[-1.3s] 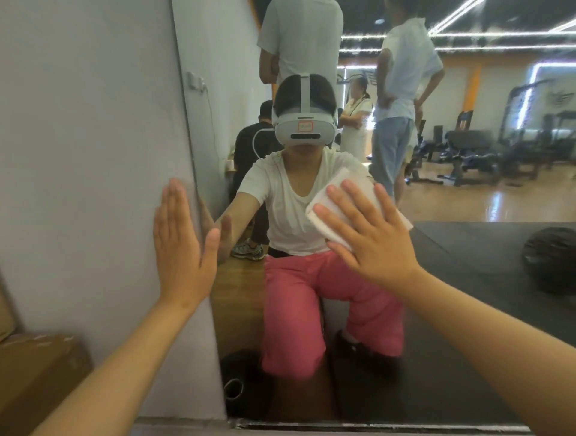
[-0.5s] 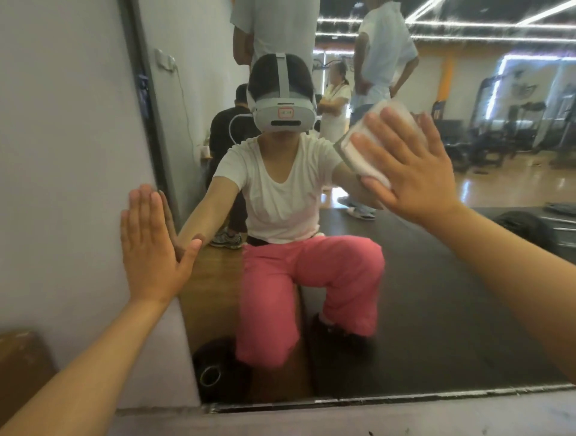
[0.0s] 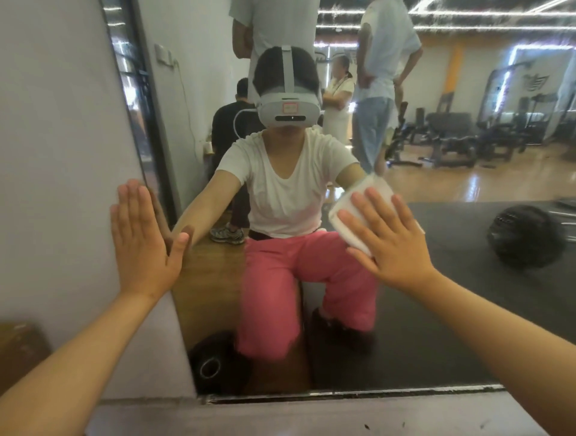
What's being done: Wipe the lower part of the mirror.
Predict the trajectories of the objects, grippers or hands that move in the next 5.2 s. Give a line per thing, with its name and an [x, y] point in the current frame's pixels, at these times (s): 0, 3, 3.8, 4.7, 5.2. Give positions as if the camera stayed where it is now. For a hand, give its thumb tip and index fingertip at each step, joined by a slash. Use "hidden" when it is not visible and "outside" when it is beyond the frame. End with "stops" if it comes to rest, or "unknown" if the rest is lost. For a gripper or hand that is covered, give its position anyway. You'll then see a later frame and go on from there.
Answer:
folded white paper towel: [369, 216] [451, 279] [300, 274] [205, 301] [216, 353]
left hand: [183, 223]/[134, 184] [163, 257]/[132, 222] [162, 279]/[153, 247] [162, 281]/[153, 250] [165, 283]/[153, 252]
right hand: [348, 239]/[343, 203] [439, 274]/[479, 266] [277, 278]/[294, 250] [194, 325]/[166, 304] [219, 368]/[181, 365]

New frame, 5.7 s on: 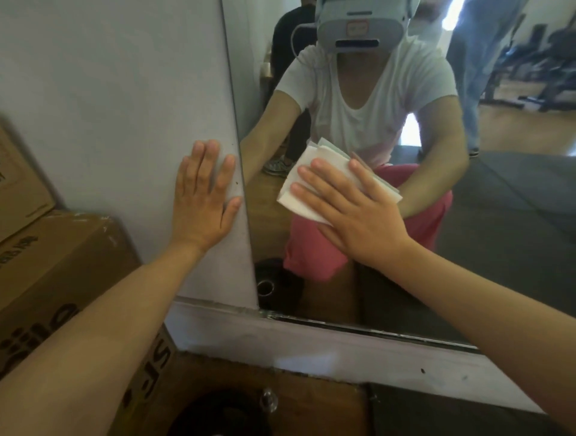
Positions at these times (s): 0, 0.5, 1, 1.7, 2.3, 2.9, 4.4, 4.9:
folded white paper towel: [333, 187] [342, 284] [401, 219] [412, 303] [481, 246] [477, 313] [570, 293] [503, 309]
left hand: [238, 192]/[228, 151] [261, 225]/[234, 188] [261, 227]/[233, 189] [259, 224]/[224, 189] [258, 224]/[221, 191] stops
right hand: [316, 209]/[297, 173] [338, 301]/[315, 284] [390, 238]/[383, 204] [416, 309]/[386, 295] [455, 262]/[460, 228] [490, 315]/[451, 301] [564, 280]/outside unknown

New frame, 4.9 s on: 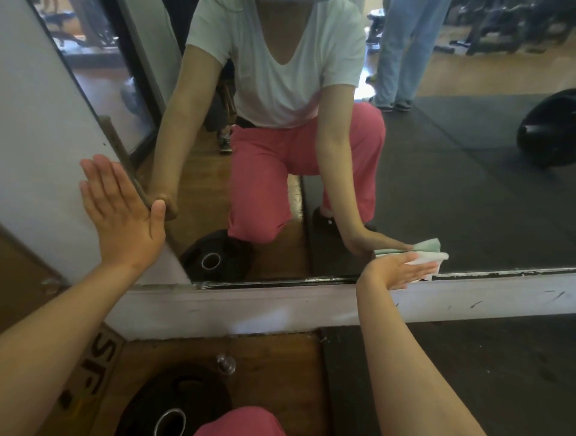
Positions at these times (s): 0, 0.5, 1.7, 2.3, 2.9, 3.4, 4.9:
folded white paper towel: [413, 237] [375, 257] [241, 278] [223, 253] [211, 267] [274, 266] [387, 207]
left hand: [155, 190]/[106, 161] [154, 191]/[107, 165] [156, 192]/[108, 161] [156, 193]/[110, 161] [157, 197]/[106, 166] [155, 196]/[105, 163] [336, 229]/[350, 183]

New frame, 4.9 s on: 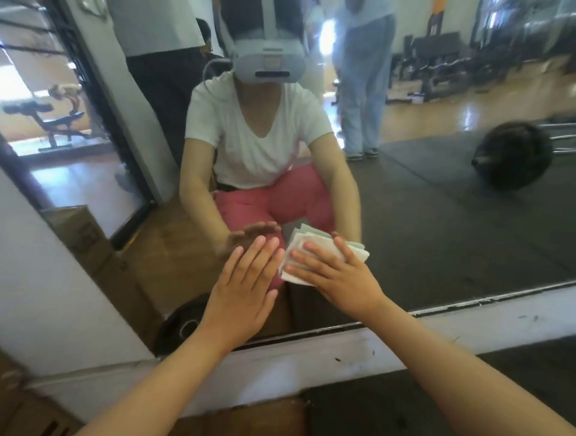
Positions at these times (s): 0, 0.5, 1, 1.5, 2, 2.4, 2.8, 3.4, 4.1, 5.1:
folded white paper towel: [321, 258] [337, 124] outside outside outside hidden hidden hidden hidden hidden
left hand: [271, 286]/[275, 244] [284, 188]/[286, 124] [256, 95]/[237, 25] outside/[247, 4] unknown
right hand: [320, 270]/[291, 257] [330, 144]/[299, 122] outside outside outside unknown

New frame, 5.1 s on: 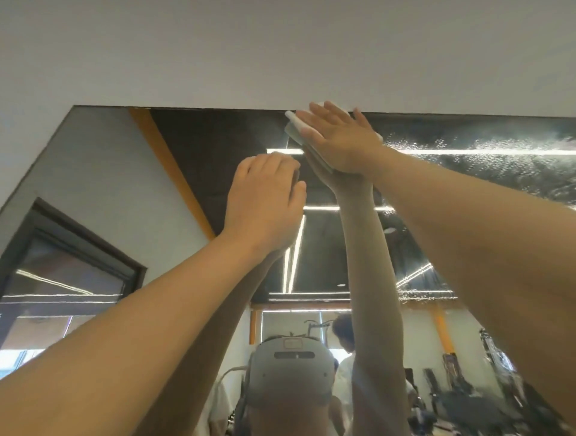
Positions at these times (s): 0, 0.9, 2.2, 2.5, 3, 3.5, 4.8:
folded white paper towel: [328, 130] [489, 133] outside outside [537, 175] outside [510, 275]
left hand: [299, 179]/[295, 172] [352, 184]/[342, 170] [362, 181]/[339, 170] [376, 222]/[356, 200] stops
right hand: [306, 125]/[298, 108] [478, 124]/[463, 111] outside/[567, 229] [573, 248]/[554, 206] [516, 172]/[498, 147] [569, 302]/[522, 256] [496, 307]/[449, 263]

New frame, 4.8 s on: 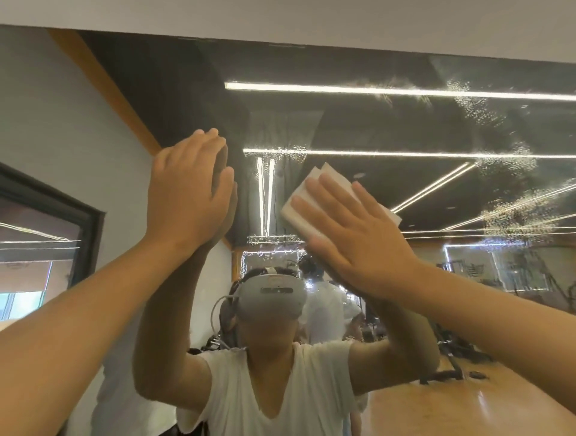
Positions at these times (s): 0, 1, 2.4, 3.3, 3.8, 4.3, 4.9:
folded white paper towel: [336, 209] [292, 173] [384, 90] [458, 196] [460, 241] [291, 255] [217, 282]
left hand: [223, 165]/[219, 140] [216, 158]/[220, 137] [201, 175]/[190, 146] [202, 177]/[189, 148] [182, 286]/[171, 243] [165, 312]/[158, 261] [159, 315]/[159, 263]
right hand: [312, 236]/[297, 200] [268, 192]/[253, 160] [360, 77]/[362, 58] [436, 189]/[437, 161] [432, 230]/[440, 198] [255, 259]/[272, 218] [175, 293]/[193, 241]

